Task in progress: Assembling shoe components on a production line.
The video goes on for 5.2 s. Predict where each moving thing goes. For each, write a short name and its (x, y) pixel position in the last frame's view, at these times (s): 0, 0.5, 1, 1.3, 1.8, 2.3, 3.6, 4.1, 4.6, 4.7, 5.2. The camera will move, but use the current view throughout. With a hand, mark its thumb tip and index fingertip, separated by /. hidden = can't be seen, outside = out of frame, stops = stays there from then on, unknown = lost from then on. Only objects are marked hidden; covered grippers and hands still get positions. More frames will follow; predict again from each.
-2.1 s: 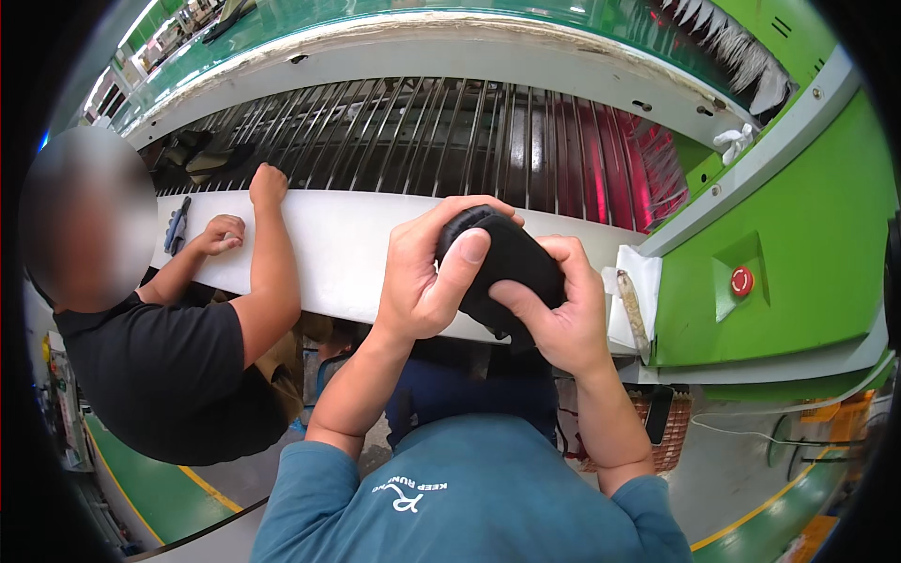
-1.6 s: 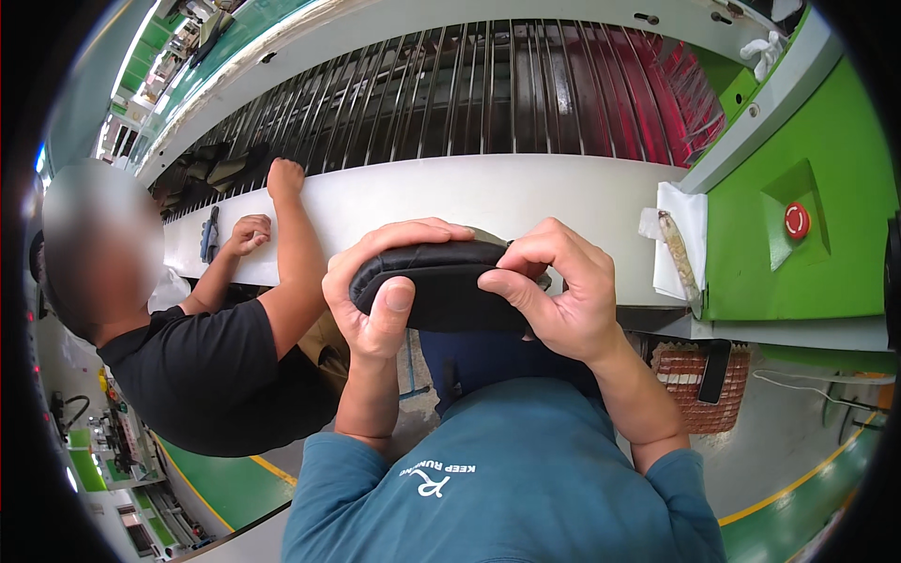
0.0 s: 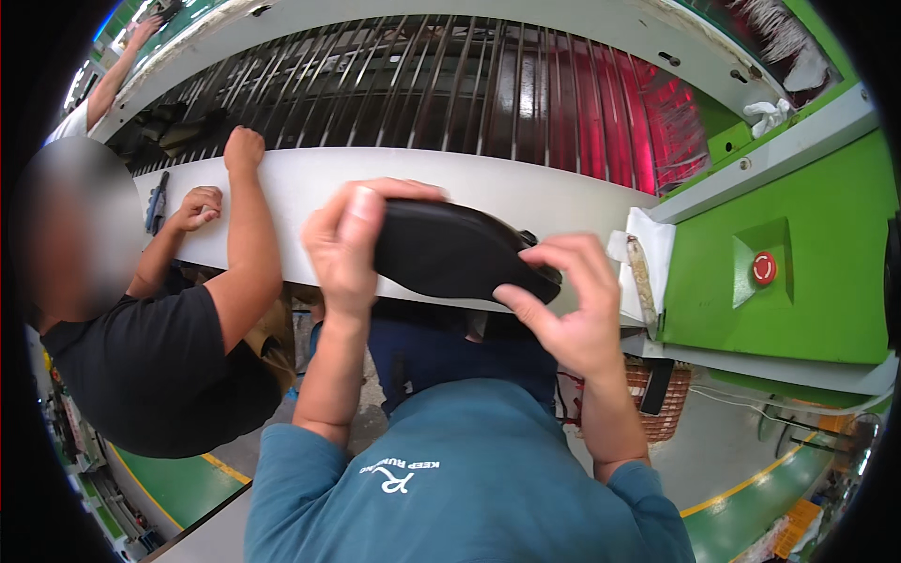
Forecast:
olive and black shoe with black sole: (453, 251) (490, 262) (477, 243) (472, 221) (441, 224) (422, 223) (415, 230) (416, 238) (420, 250) (421, 251) (426, 267)
left hand: (372, 190)/(417, 191) (376, 266)/(381, 267) (488, 186)/(463, 130) (511, 242)/(431, 110) (409, 228)/(395, 110) (359, 203)/(342, 122) (385, 236)/(334, 144) (408, 268)/(340, 146) (431, 291)/(342, 161) (437, 297)/(346, 164) (488, 335)/(375, 168)
right hand: (503, 295)/(532, 257) (539, 272)/(558, 241) (511, 235)/(536, 195) (520, 310)/(584, 229) (480, 273)/(531, 208) (463, 274)/(526, 177) (410, 279)/(450, 185) (414, 288)/(463, 196) (423, 307)/(469, 207) (426, 309)/(478, 209) (431, 326)/(487, 232)

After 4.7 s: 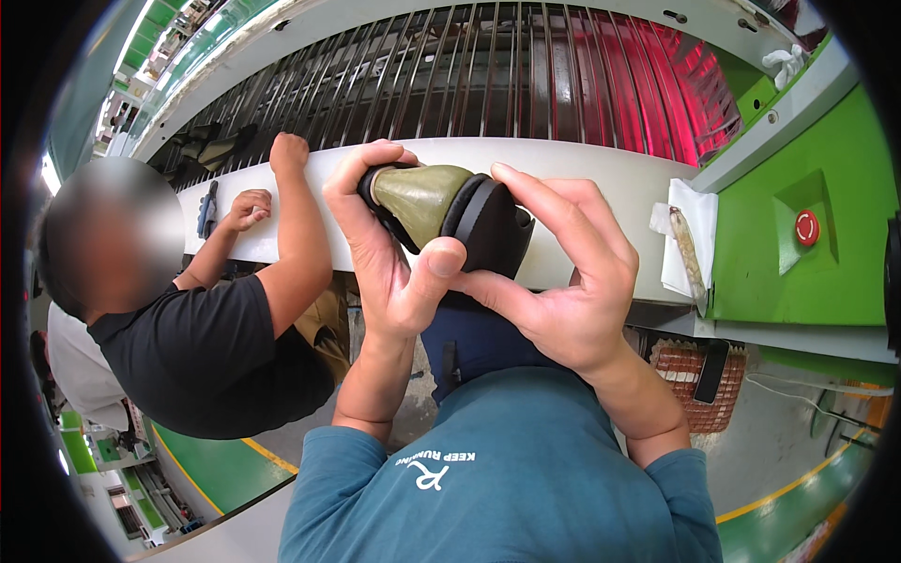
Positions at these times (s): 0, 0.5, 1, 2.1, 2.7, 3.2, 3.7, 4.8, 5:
olive and black shoe with black sole: (450, 214) (456, 228) (481, 244) stops
left hand: (463, 252)/(379, 144) (518, 292)/(403, 143) (540, 312)/(451, 152) (443, 268)/(442, 250) (458, 268)/(458, 252) stops
right hand: (462, 274)/(499, 169) (467, 290)/(509, 189) (531, 287)/(543, 231) (512, 264)/(522, 245) (518, 258)/(529, 248) (521, 261)/(530, 247) (505, 272)/(504, 255) (503, 274)/(505, 255) unknown

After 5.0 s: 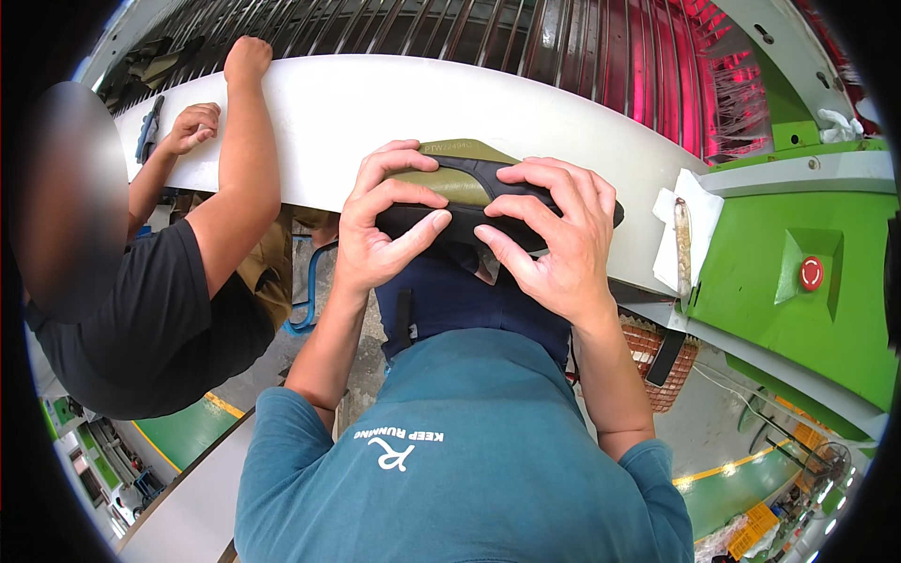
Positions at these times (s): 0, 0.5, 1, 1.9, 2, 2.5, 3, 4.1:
olive and black shoe with black sole: (469, 193) (469, 193) (472, 192) (473, 190) (472, 189) (479, 195) (488, 195) (538, 177)
left hand: (441, 221)/(439, 203) (441, 221)/(438, 204) (440, 221)/(443, 205) (448, 231)/(457, 210) (446, 229)/(458, 209) (447, 220)/(457, 203) (453, 219)/(463, 201) (515, 223)/(492, 146)

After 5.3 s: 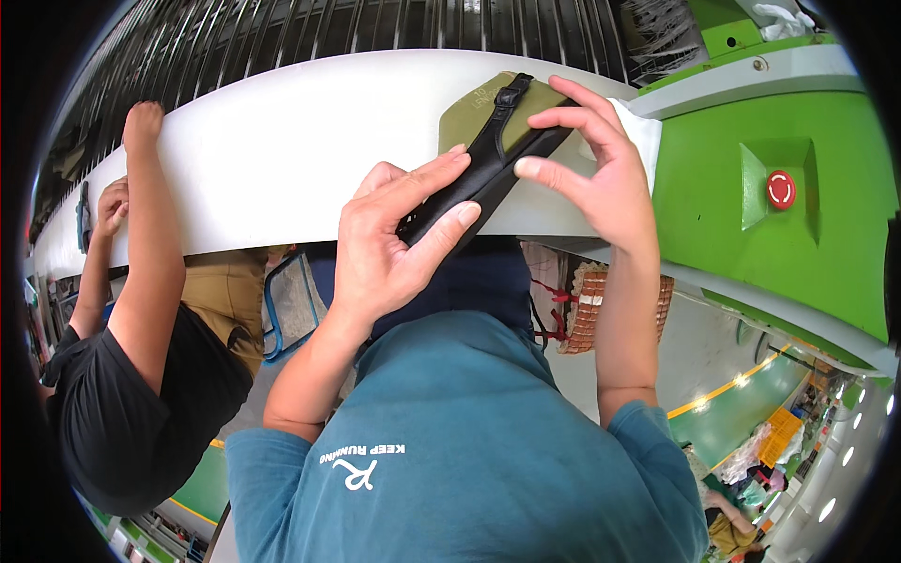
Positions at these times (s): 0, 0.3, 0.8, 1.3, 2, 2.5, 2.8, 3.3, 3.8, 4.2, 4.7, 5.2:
olive and black shoe with black sole: (486, 155) (488, 153) (457, 167) (420, 145) (429, 136) (429, 160) (424, 159) (428, 126) (458, 133) (466, 164) hidden hidden
left hand: (471, 216)/(462, 160) (460, 215)/(454, 160) (407, 198)/(410, 146) (372, 153)/(369, 125) (366, 118)/(363, 106) (378, 151)/(365, 136) (402, 155)/(368, 138) (378, 106)/(348, 123) (402, 112)/(371, 116) (332, 111)/(376, 120) (389, 148)/(392, 148) (398, 161)/(393, 157)
right hand: (521, 173)/(537, 125) (520, 159)/(535, 121) (497, 166)/(510, 135) (470, 119)/(482, 90) (483, 139)/(494, 128) (481, 162)/(494, 153) (480, 164)/(494, 153) (480, 111)/(508, 79) (517, 122)/(531, 94) (526, 168)/(563, 124) unknown

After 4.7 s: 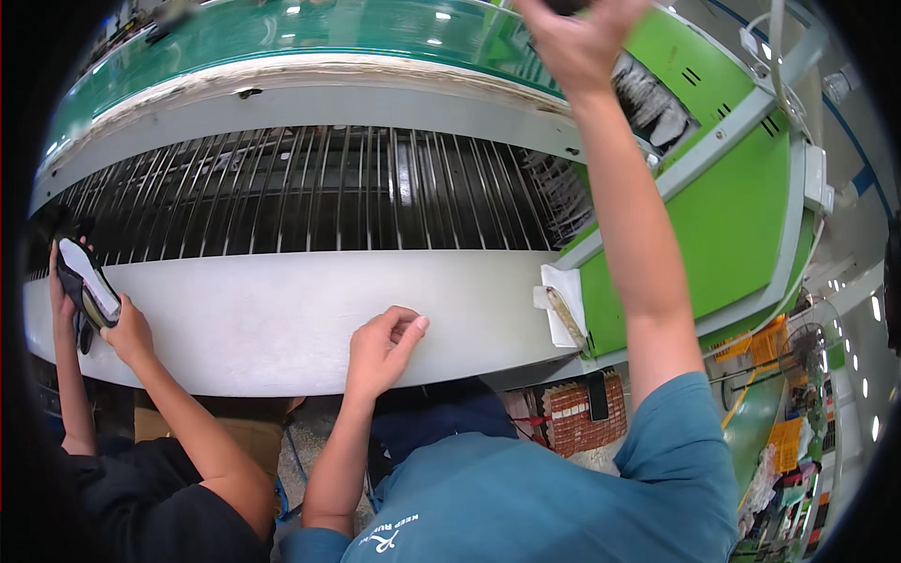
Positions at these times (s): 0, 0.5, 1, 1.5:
olive and black shoe with black sole: (566, 6) (505, 3) (454, 7) (412, 14)
flat black shoe component: (560, 58) (560, 53) (560, 48) (300, 38)
right hand: outside (508, 10)/outside (571, 36)/(566, 44) (293, 75)/(314, 53)

